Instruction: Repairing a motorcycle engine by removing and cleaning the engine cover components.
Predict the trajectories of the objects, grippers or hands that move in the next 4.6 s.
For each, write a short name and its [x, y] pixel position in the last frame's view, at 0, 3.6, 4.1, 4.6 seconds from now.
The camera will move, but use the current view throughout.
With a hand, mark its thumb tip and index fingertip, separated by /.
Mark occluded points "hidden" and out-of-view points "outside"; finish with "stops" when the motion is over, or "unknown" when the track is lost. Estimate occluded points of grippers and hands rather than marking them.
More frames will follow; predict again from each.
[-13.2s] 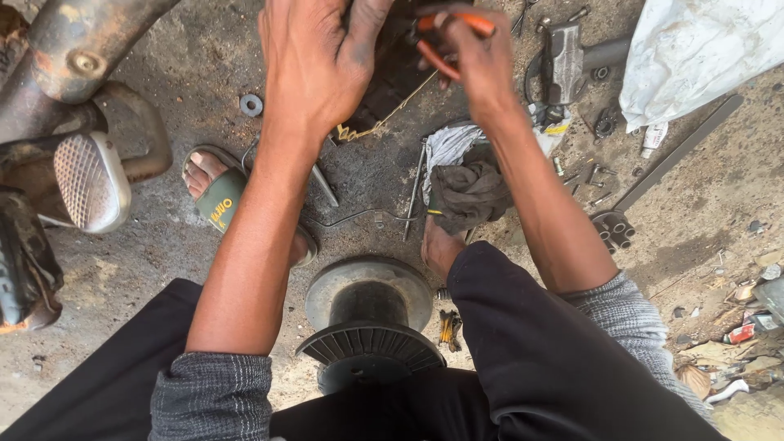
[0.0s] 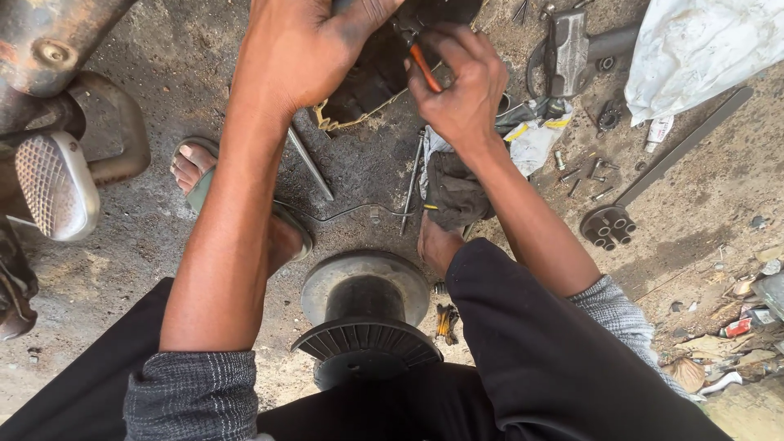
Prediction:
dark engine cover with yellow gasket: [382, 51] hidden [374, 51] [363, 36]
orange-handled pliers: [419, 55] [411, 123] [371, 124] [341, 108]
right hand: [409, 73]/[416, 48] [404, 130]/[404, 112] [376, 145]/[369, 127] [343, 128]/[339, 109]

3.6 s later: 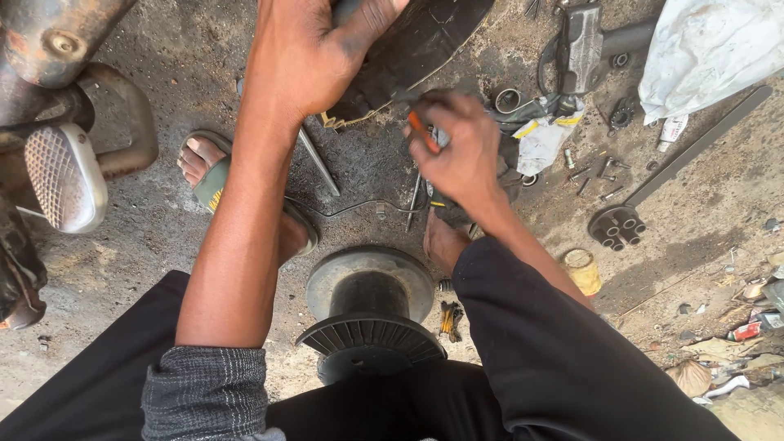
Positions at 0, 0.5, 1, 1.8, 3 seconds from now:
dark engine cover with yellow gasket: hidden [383, 46] [372, 29] [364, 37] [382, 49]
orange-handled pliers: [419, 120] [379, 120] [344, 106] [397, 63] [425, 62]
right hand: [411, 126]/[412, 109] [383, 142]/[376, 123] [350, 124]/[346, 104] [406, 73]/[398, 50] [413, 90]/[406, 68]

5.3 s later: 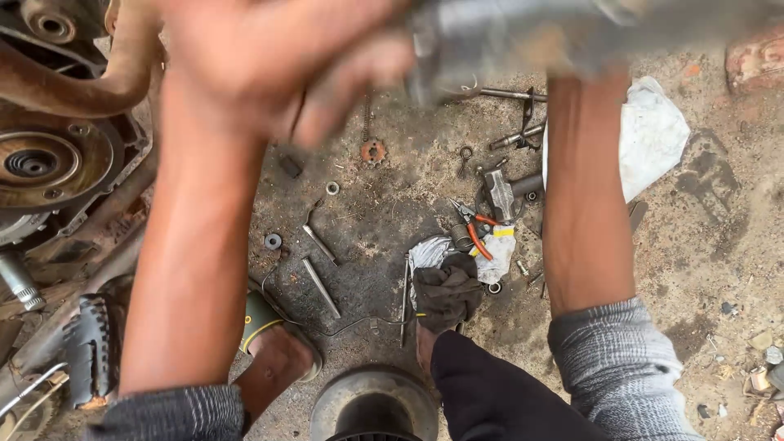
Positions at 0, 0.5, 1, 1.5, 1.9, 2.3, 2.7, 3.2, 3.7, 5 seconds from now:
dark engine cover with yellow gasket: [551, 31] [508, 30] [455, 28] [485, 167] [505, 195] [422, 187] [397, 200] [406, 196] [410, 195] [415, 196]
dark grey rag: [447, 292] [447, 292] [447, 292] [447, 292] [447, 292] [447, 292] [452, 297] [380, 256] [385, 254] [386, 260]
right hand: [584, 109]/[542, 88] [659, 33]/[607, 7] [683, 0]/outside [694, 211]/[636, 177] [734, 271]/[669, 211] [508, 238]/[510, 206] [440, 291]/[439, 274] [378, 249]/[380, 246] stops

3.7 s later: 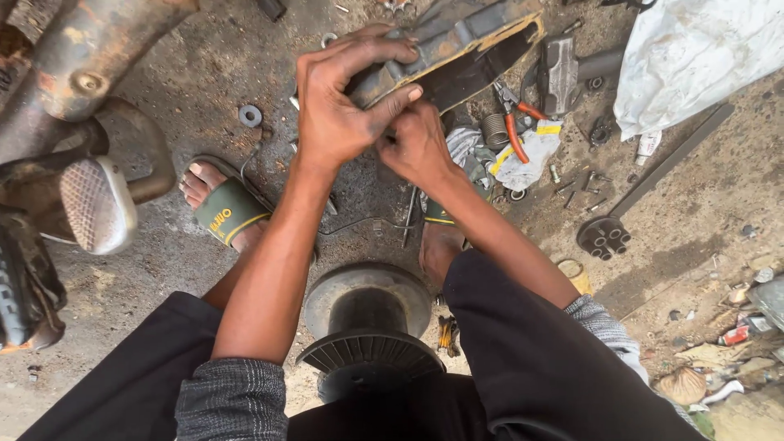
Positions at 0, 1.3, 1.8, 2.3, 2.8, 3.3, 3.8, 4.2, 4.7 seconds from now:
dark engine cover with yellow gasket: [451, 61] [456, 64] [460, 68] [452, 65] [405, 69] [403, 69] [411, 69] [442, 63] [455, 63]
dark grey rag: [387, 145] [391, 152] [398, 128] [394, 148] [432, 155] [378, 125] [389, 149] [373, 157] [393, 158]
left hand: [411, 96]/[405, 57] [408, 94]/[402, 59] [411, 92]/[407, 55] [400, 83]/[392, 49] [339, 60]/[321, 29] [307, 57]/[307, 42] [248, 52]/[320, 49] [307, 50]/[375, 53] [333, 51]/[397, 56]
right hand: [383, 137]/[381, 126] [379, 140]/[381, 127] [384, 127]/[389, 112] [385, 153]/[375, 137] [422, 128]/[429, 120] [378, 139]/[366, 129] [362, 135]/[354, 120] [376, 180]/[359, 131] [383, 168]/[379, 136]

